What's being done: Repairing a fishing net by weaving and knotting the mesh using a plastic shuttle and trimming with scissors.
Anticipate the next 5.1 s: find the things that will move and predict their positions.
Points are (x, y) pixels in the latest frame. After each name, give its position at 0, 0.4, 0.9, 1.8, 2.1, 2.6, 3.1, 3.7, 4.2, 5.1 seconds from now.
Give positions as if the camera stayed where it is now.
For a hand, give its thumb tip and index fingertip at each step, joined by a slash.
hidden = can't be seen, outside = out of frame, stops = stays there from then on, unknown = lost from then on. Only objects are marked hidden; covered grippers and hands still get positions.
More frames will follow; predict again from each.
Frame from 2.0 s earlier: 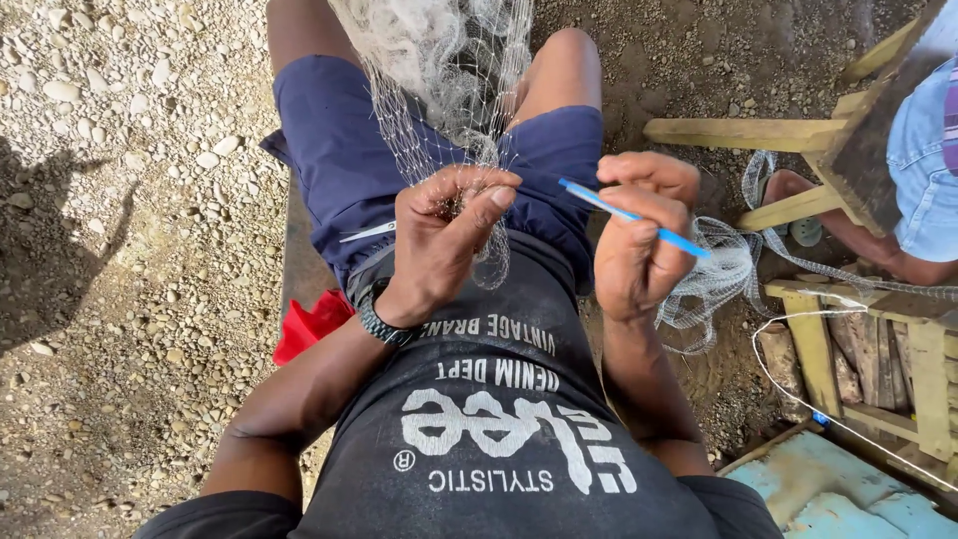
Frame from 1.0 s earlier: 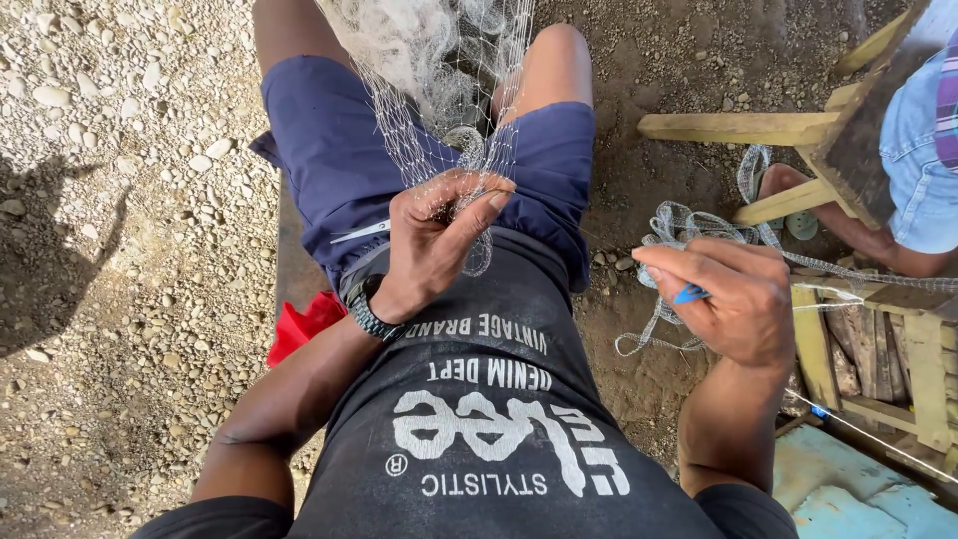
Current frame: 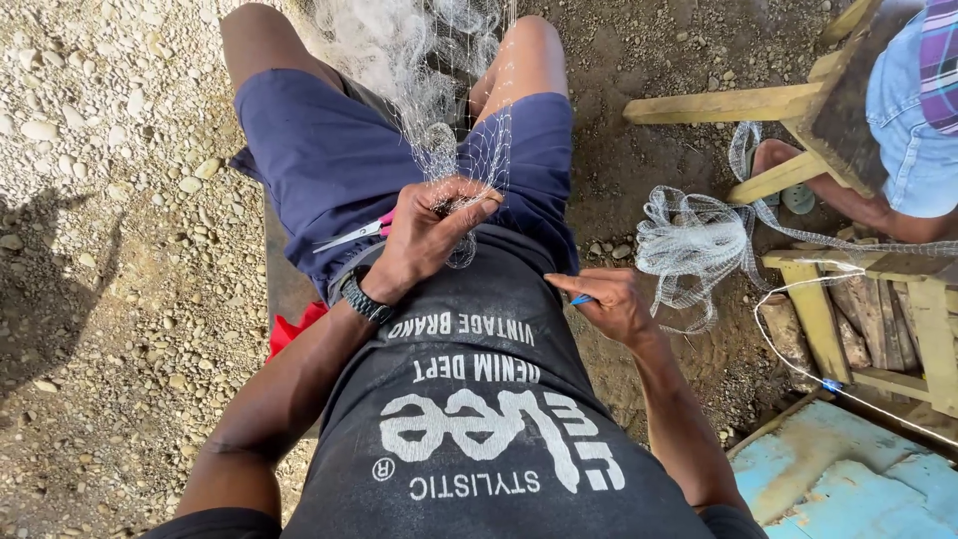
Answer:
blue plastic netting shuttle: (582, 301) (587, 326) (553, 309) (580, 114) (566, 122) (459, 266) (597, 260) (621, 332) (566, 311) (376, 324)
white nylon fishing net: (427, 82) (379, 87) (384, 82) (371, 88) (376, 88) (363, 89) (371, 90) (382, 88) (432, 86) (406, 95)
left hand: (499, 205)/(505, 201) (467, 213)/(469, 200) (464, 204)/(464, 186) (464, 221)/(472, 211) (467, 229)/(470, 213) (449, 243)/(457, 224) (468, 222)/(466, 208) (474, 220)/(460, 225) (502, 214)/(486, 226) (455, 267)/(457, 223)
right hand: (574, 290)/(552, 283) (567, 288)/(528, 280) (535, 287)/(498, 277) (524, 130)/(504, 152) (506, 157)/(504, 165) (435, 322)/(462, 335) (579, 260)/(569, 206) (598, 308)/(569, 291) (562, 299)/(543, 289) (370, 337)/(350, 257)

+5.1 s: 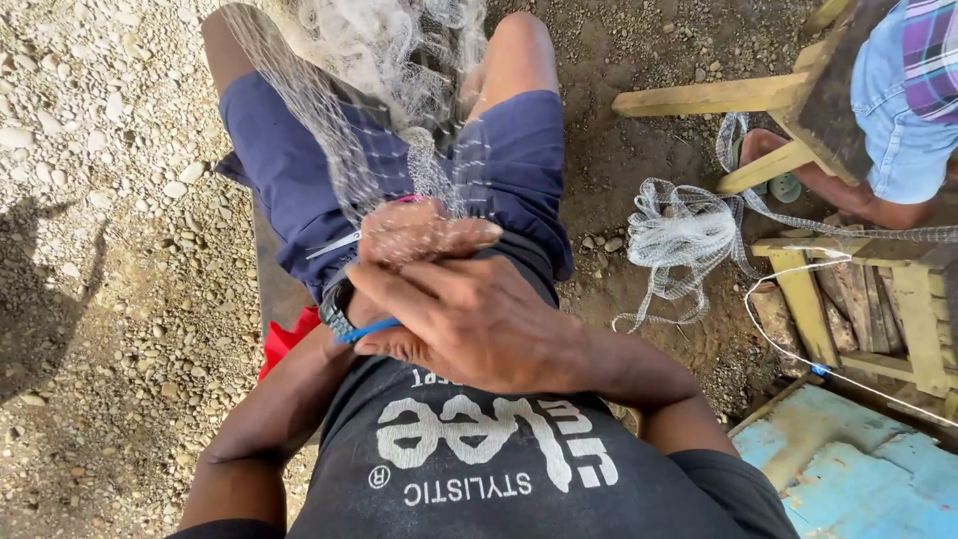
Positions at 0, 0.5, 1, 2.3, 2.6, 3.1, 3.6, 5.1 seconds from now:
blue plastic netting shuttle: (374, 328) (479, 81) (485, 175) (429, 311) (554, 192) (541, 260) (679, 252) (621, 188)
white nylon fishing net: (397, 93) (362, 82) (362, 88) (367, 84) (356, 81) (352, 82) (360, 89) (354, 58)
left hand: (451, 266)/(452, 222) (440, 199)/(442, 197) (458, 213)/(458, 208) (453, 196)/(450, 183) (449, 193)/(447, 178) (448, 193)/(447, 179) (443, 193)/(447, 177) (305, 86)/(341, 85)
right hand: (368, 341)/(345, 261) (484, 104)/(466, 46) (493, 174)/(499, 147) (429, 364)/(409, 367) (515, 232)/(507, 208) (572, 309)/(514, 250) (872, 402)/(774, 328) (596, 164)/(574, 135)

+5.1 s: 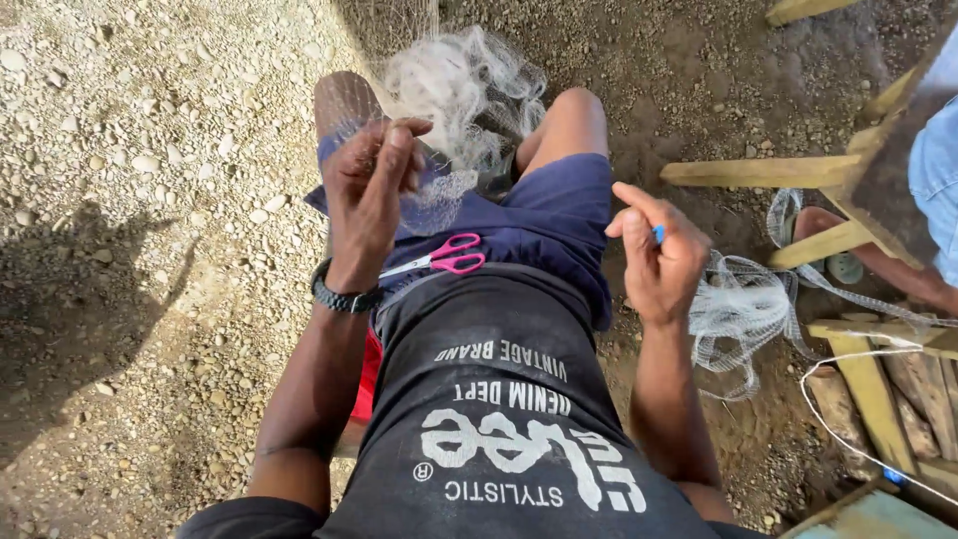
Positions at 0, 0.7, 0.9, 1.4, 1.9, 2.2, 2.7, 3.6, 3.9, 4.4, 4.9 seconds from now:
blue plastic netting shuttle: (659, 234) (681, 244) (649, 239) (548, 197) (536, 237) (741, 323) (601, 278) (617, 292) (581, 311) (493, 343) (584, 178)
white nylon fishing net: (442, 112) (463, 104) (463, 111) (466, 115) (469, 116) (460, 121) (467, 128) (451, 128) (455, 130) (465, 137) (463, 140)
left hand: (401, 131)/(428, 132) (498, 182)/(500, 168) (503, 189)/(505, 180) (516, 203)/(519, 193) (526, 214)/(526, 199) (506, 205)/(507, 203) (526, 225)/(530, 215) (494, 220)/(499, 203) (507, 229)/(513, 214) (520, 238)/(531, 233) (492, 229)/(513, 245)
right hand: (636, 211)/(618, 185) (660, 227)/(644, 197) (654, 243)/(628, 184) (547, 195)/(558, 174) (531, 277)/(514, 239) (771, 356)/(743, 315) (603, 278)/(585, 256) (602, 291)/(583, 267) (583, 307)/(557, 292) (497, 355)/(470, 313) (553, 203)/(555, 181)

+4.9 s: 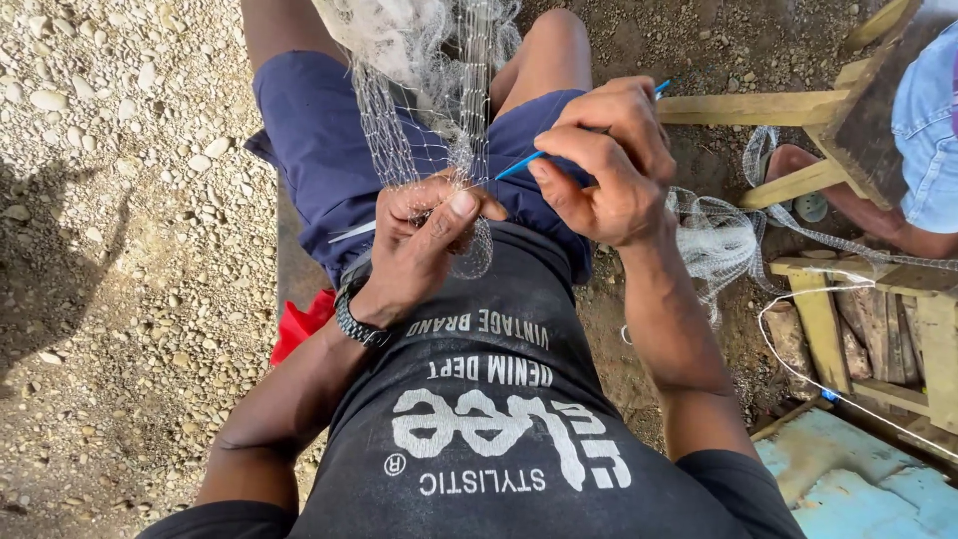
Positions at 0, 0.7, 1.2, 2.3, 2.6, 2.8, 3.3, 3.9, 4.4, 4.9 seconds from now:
blue plastic netting shuttle: (576, 133) (517, 174) (535, 230) (683, 214) (657, 239) (640, 266) (596, 289) (594, 286) (629, 264) (690, 202)
white nylon fishing net: (428, 82) (429, 84) (427, 84) (431, 82) (428, 79) (436, 78) (460, 76) (477, 75) (470, 77) (455, 75)
left hand: (467, 195)/(492, 212) (479, 200)/(501, 220) (483, 202)/(501, 209) (491, 206)/(500, 185) (492, 201)/(502, 183) (516, 201)/(524, 186) (522, 213)/(528, 207) (533, 223)/(484, 248) (516, 206)/(495, 225) (514, 196)/(505, 202)
right hand: (540, 165)/(542, 135) (527, 175)/(527, 153) (535, 252)/(521, 202) (656, 203)/(633, 170) (622, 216)/(624, 201) (625, 239)/(602, 230) (588, 273)/(565, 262) (581, 276)/(566, 262) (610, 251)/(597, 233) (674, 195)/(643, 182)

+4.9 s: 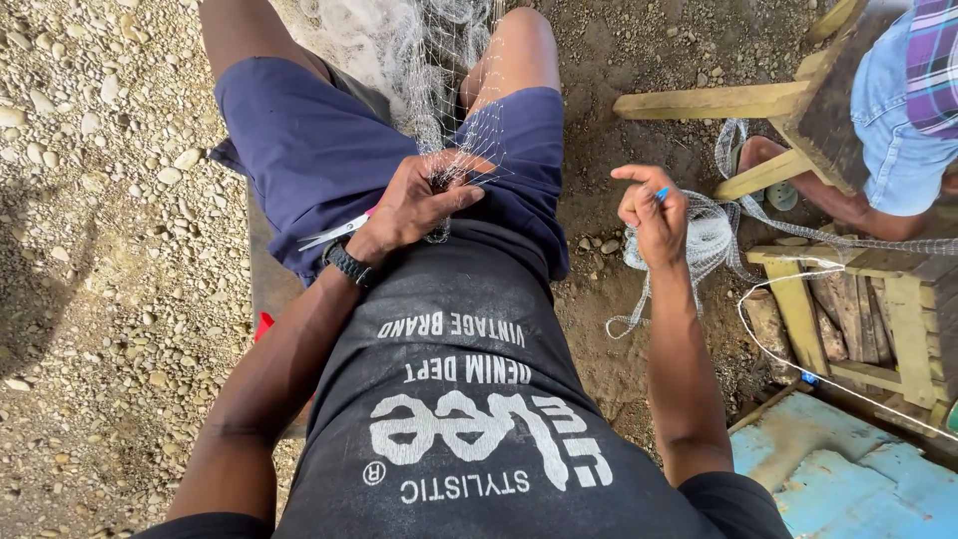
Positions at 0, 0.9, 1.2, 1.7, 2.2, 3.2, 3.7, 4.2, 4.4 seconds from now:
blue plastic netting shuttle: (662, 195) (591, 250) (579, 254) (584, 245) (546, 324) (589, 153) (505, 227) (653, 331) (607, 268)
white nylon fishing net: (419, 75) (393, 73) (395, 76) (385, 77) (415, 88) (401, 96) (414, 99) (408, 94) (399, 90)
left hand: (486, 195)/(477, 201) (464, 196)/(466, 183) (456, 189)/(468, 184) (451, 175)/(452, 165) (480, 212)/(491, 216) (475, 238)/(480, 218) (479, 264)/(476, 251) (474, 226)/(482, 212) (467, 221)/(470, 206)
right hand: (646, 188)/(615, 177) (553, 253)/(539, 242) (539, 256)/(526, 243) (541, 246)/(528, 233) (516, 327)/(482, 298) (524, 169)/(528, 181) (463, 268)/(468, 269) (597, 309)/(579, 284) (592, 259)/(584, 206)

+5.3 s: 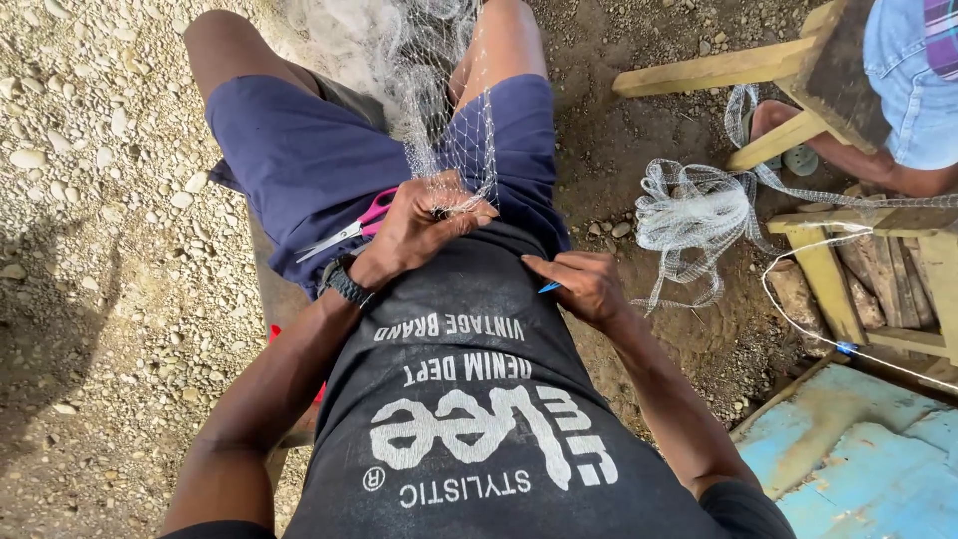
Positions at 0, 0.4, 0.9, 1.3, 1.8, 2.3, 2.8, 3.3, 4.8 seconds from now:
blue plastic netting shuttle: (549, 287) (483, 345) (567, 180) (518, 227) (693, 412) (578, 301) (555, 290) (498, 217) hidden
white nylon fishing net: (419, 82) (394, 89) (382, 102) (390, 103) (366, 107) (391, 89) (399, 76) (326, 64) (355, 32)
pink-handled scissors: (358, 228) (358, 228) (358, 228) (358, 228) (358, 228) (358, 228) (358, 228) (358, 228) (412, 257)
left hand: (488, 221)/(499, 219) (456, 239)/(476, 231) (474, 263)/(472, 257) (474, 275)/(474, 266) (448, 250)/(460, 235) (475, 221)/(468, 222) (475, 218)/(478, 216) (355, 132)/(366, 131) (401, 77)/(378, 56)
right hand: (544, 276)/(524, 263) (475, 345)/(440, 299) (534, 209)/(534, 185) (499, 273)/(507, 243) (689, 431)/(719, 437) (571, 287)/(548, 264) (552, 285)/(532, 265) (484, 216)/(450, 207) (459, 257)/(422, 229)

